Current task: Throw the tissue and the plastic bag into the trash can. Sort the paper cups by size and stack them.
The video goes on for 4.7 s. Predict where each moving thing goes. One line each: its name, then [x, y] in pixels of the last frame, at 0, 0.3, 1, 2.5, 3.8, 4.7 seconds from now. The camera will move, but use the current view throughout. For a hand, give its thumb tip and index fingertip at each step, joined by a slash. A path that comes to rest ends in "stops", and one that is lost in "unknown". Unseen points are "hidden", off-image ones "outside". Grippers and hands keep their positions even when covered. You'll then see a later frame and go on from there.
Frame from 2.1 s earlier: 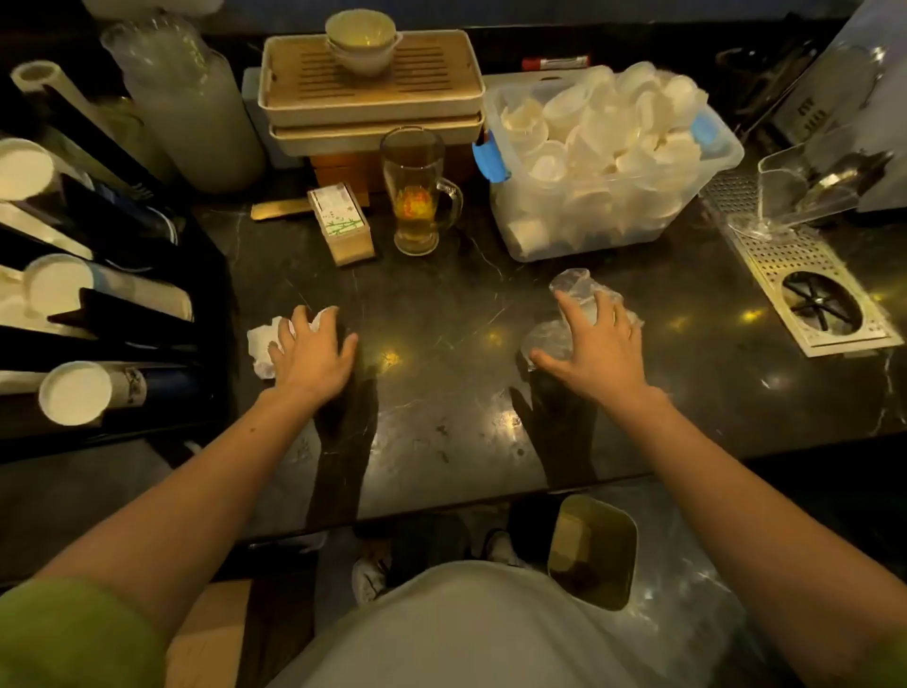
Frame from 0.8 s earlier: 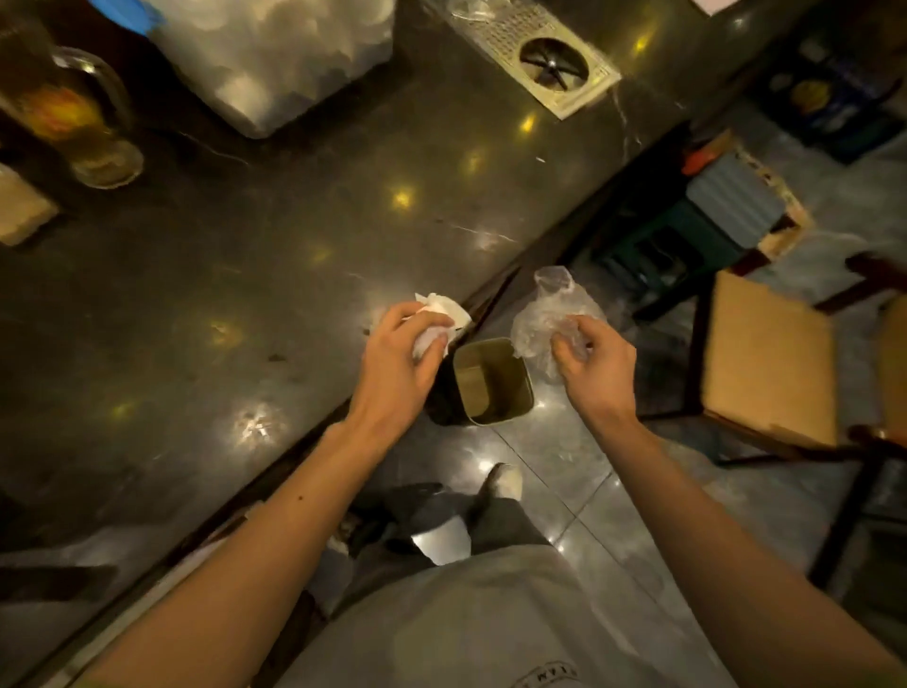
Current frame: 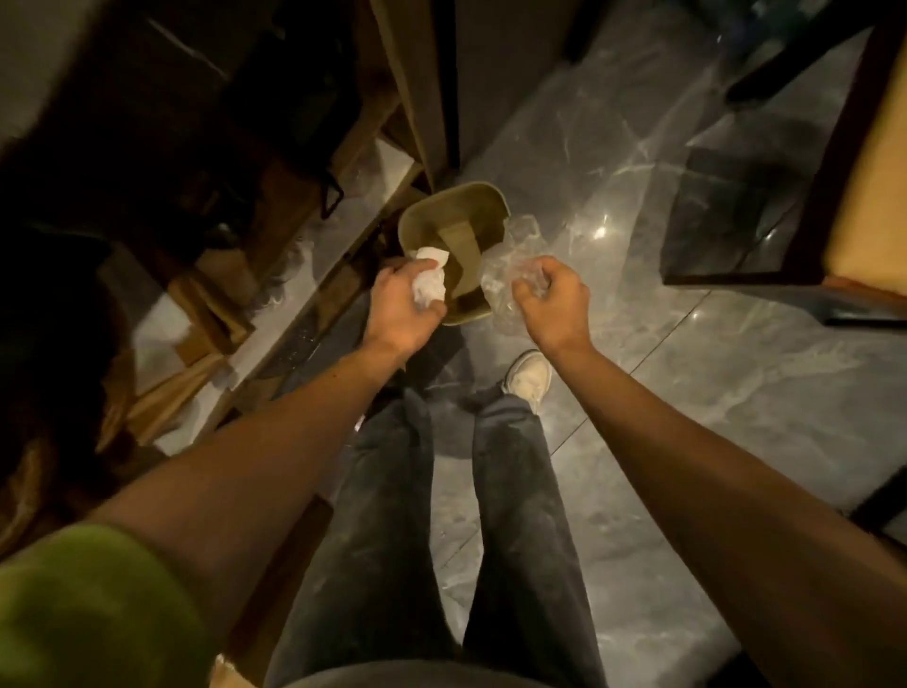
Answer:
crumpled white tissue: [429, 278] [432, 258] [438, 236] [441, 512] hidden hidden
clear plastic bag: [512, 270] [484, 271] [471, 257] [539, 561] hidden hidden
left hand: [437, 301]/[431, 264] [436, 270]/[433, 243] [444, 261]/[440, 230] unknown
right hand: [518, 278]/[524, 268] [490, 271]/[496, 264] [475, 261]/[493, 252] outside unknown

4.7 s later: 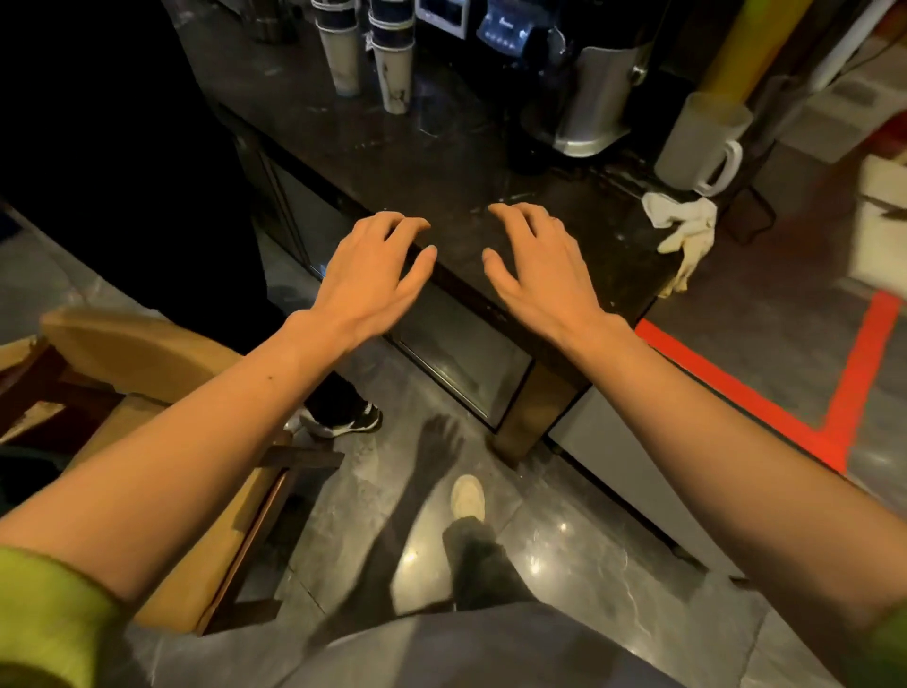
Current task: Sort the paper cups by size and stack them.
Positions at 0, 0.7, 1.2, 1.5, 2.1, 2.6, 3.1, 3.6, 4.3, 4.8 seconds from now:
nested pair of small white paper cups: hidden outside outside outside outside outside outside [414, 43] outside outside
left hand: [429, 250]/[421, 226] [399, 78]/[384, 60] outside outside outside outside outside outside [385, 13]/outside [385, 18]/outside
right hand: [490, 250]/[500, 206] [442, 75]/[453, 42] outside outside outside outside outside [420, 74]/[466, 64] outside outside

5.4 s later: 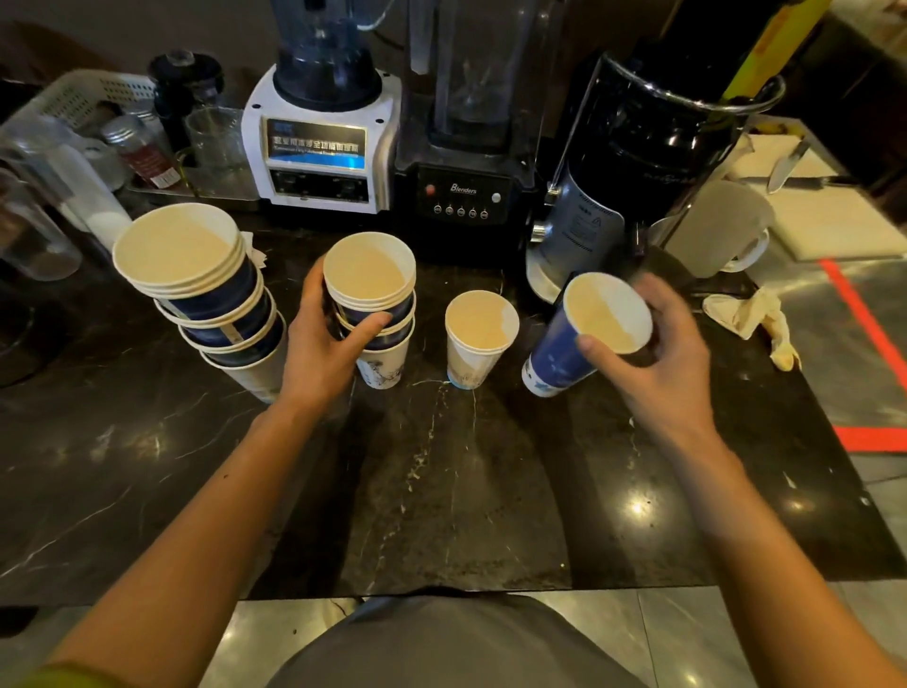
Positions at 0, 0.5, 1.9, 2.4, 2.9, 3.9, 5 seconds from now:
large blue paper cup: [584, 336] [562, 367] [535, 378] stops
small white paper cup: [370, 268] [370, 268] [521, 243] [442, 318] [442, 318] [442, 318] hidden
small white paper cup: hidden hidden [390, 299] [390, 299] [387, 301] [493, 277] [464, 310]
large blue paper cup: [388, 311] [388, 311] [388, 311] [388, 311] [388, 311] [388, 311] [592, 238]
left hand: [381, 315]/[335, 254] [398, 324]/[349, 264] [407, 355]/[367, 291] [407, 354]/[367, 291] [407, 354]/[368, 290] [411, 356]/[368, 289] [408, 365]/[364, 304]
right hand: [582, 337]/[635, 279] [548, 372]/[600, 310] [515, 257]/[569, 191] [410, 330]/[422, 240] [392, 338]/[393, 300] [498, 297]/[506, 296] [653, 261]/[647, 256]

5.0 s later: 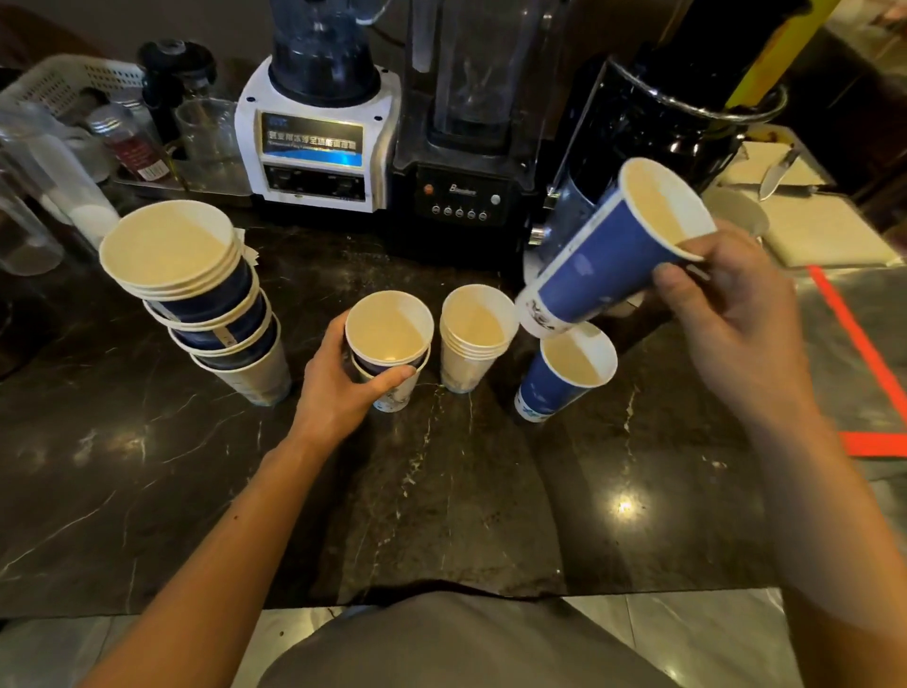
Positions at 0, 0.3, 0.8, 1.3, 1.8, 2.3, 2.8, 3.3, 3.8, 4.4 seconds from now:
large blue paper cup: [612, 251] [605, 322] [571, 372] [571, 372] [571, 372] [571, 372] [571, 372] [571, 372] hidden hidden
small white paper cup: [388, 326] [388, 326] [388, 326] [401, 311] [505, 274] [479, 315] stops
large blue paper cup: [374, 367] [374, 367] [374, 367] [374, 367] [374, 367] [395, 352] [600, 227] [605, 332] [574, 351] [574, 351]
small white paper cup: [394, 394] [394, 394] [394, 394] [394, 394] [394, 394] [394, 394] [394, 394] [394, 394] [404, 356] [499, 229]
left hand: [408, 369]/[363, 306] [407, 370]/[362, 306] [408, 377]/[370, 311] [415, 377]/[383, 312] [417, 380]/[378, 312] [422, 394]/[385, 324] [419, 394]/[386, 323] [419, 394]/[384, 323] [417, 382]/[377, 307] [346, 302]/[272, 210]
right hand: [663, 271]/[655, 266] [621, 345]/[619, 341] [448, 376]/[435, 332] [444, 307]/[432, 309] [548, 272]/[536, 268] [434, 372]/[425, 353] [675, 227]/[663, 217] [635, 337]/[620, 326] [490, 380]/[474, 328] [533, 254]/[526, 218]

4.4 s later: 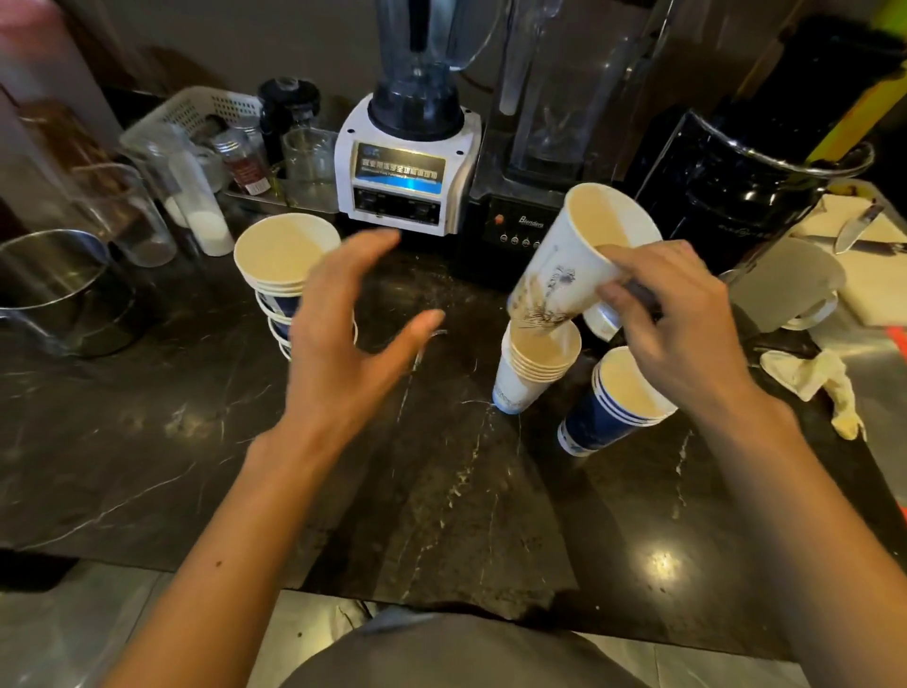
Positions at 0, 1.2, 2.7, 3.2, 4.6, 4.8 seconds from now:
small white paper cup: [578, 260] [505, 335] hidden hidden hidden hidden
small white paper cup: [283, 250] [423, 282] [555, 322] hidden hidden hidden
small white paper cup: hidden [420, 318] [457, 303] [460, 299] [565, 320] [565, 320]
large blue paper cup: [279, 302] [416, 334] [452, 348] [452, 348] [605, 237] [708, 285]
large blue paper cup: [281, 328] [410, 361] [451, 371] stops
large blue paper cup: hidden [411, 385] [458, 394] stops
small white paper cup: hidden [411, 408] [447, 421] stops
left hand: [437, 313]/[386, 229] [445, 369]/[402, 302] [471, 355]/[429, 279] [471, 354]/[430, 281] [480, 376]/[436, 296] [477, 374]/[434, 296]
right hand: [605, 285]/[601, 251] [448, 320]/[441, 261] [559, 350]/[553, 344] [495, 318]/[484, 322] [713, 219]/[701, 209] [828, 256]/[812, 248]

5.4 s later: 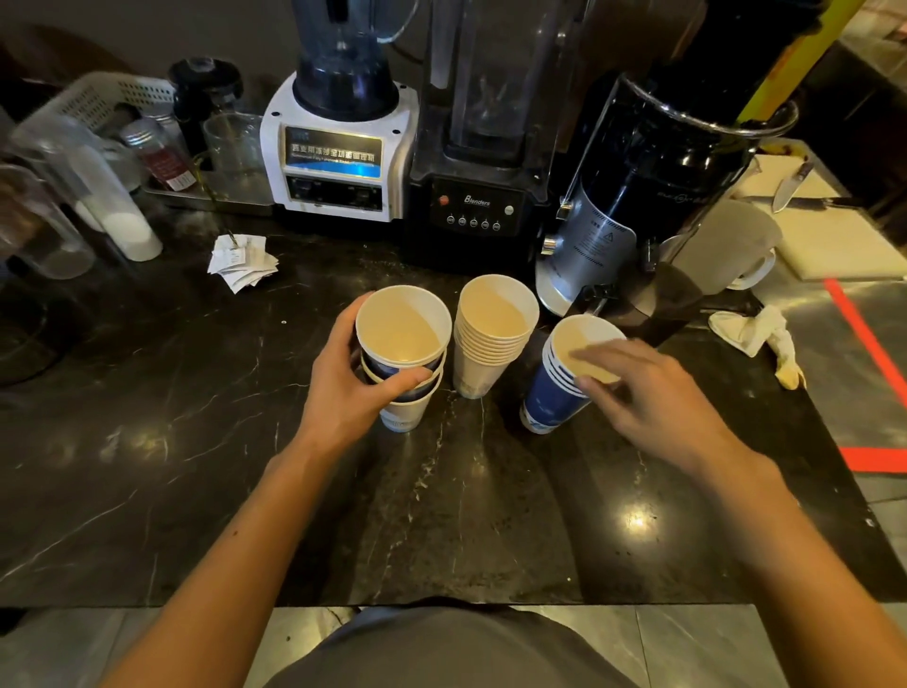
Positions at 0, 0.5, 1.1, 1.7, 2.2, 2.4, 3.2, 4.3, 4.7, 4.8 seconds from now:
small white paper cup: [404, 325] [401, 326] [516, 268] [495, 295] [495, 295] [495, 295] [495, 295] [495, 295] [495, 295] hidden
large blue paper cup: [383, 367] [383, 367] [383, 367] [406, 326] [619, 271] [631, 294] [591, 346] stops
small white paper cup: hidden hidden hidden hidden [404, 349] [404, 349] [408, 354] [476, 295] [439, 317] [465, 277]
large blue paper cup: [410, 392] [410, 392] [410, 392] [410, 392] [410, 392] [410, 392] [410, 392] [432, 351] [416, 381] [412, 378]
small white paper cup: [402, 414] [402, 414] [402, 414] [402, 414] [402, 414] [402, 414] [402, 414] [409, 416] [407, 446] [401, 448]
left hand: [424, 373]/[382, 297] [425, 378]/[385, 299] [425, 378]/[382, 300] [428, 395]/[391, 311] [420, 393]/[380, 312] [420, 394]/[381, 311] [426, 416]/[391, 344] [436, 429]/[409, 332] [447, 422]/[415, 346] [439, 426]/[405, 351]
right hand: [580, 378]/[569, 355] [430, 361]/[420, 362] [536, 284]/[526, 276] [460, 341]/[448, 338] [693, 278]/[676, 265] [690, 295]/[674, 280] [429, 396]/[415, 387] [471, 349]/[481, 334] [447, 337]/[460, 337] [488, 279]/[497, 285]

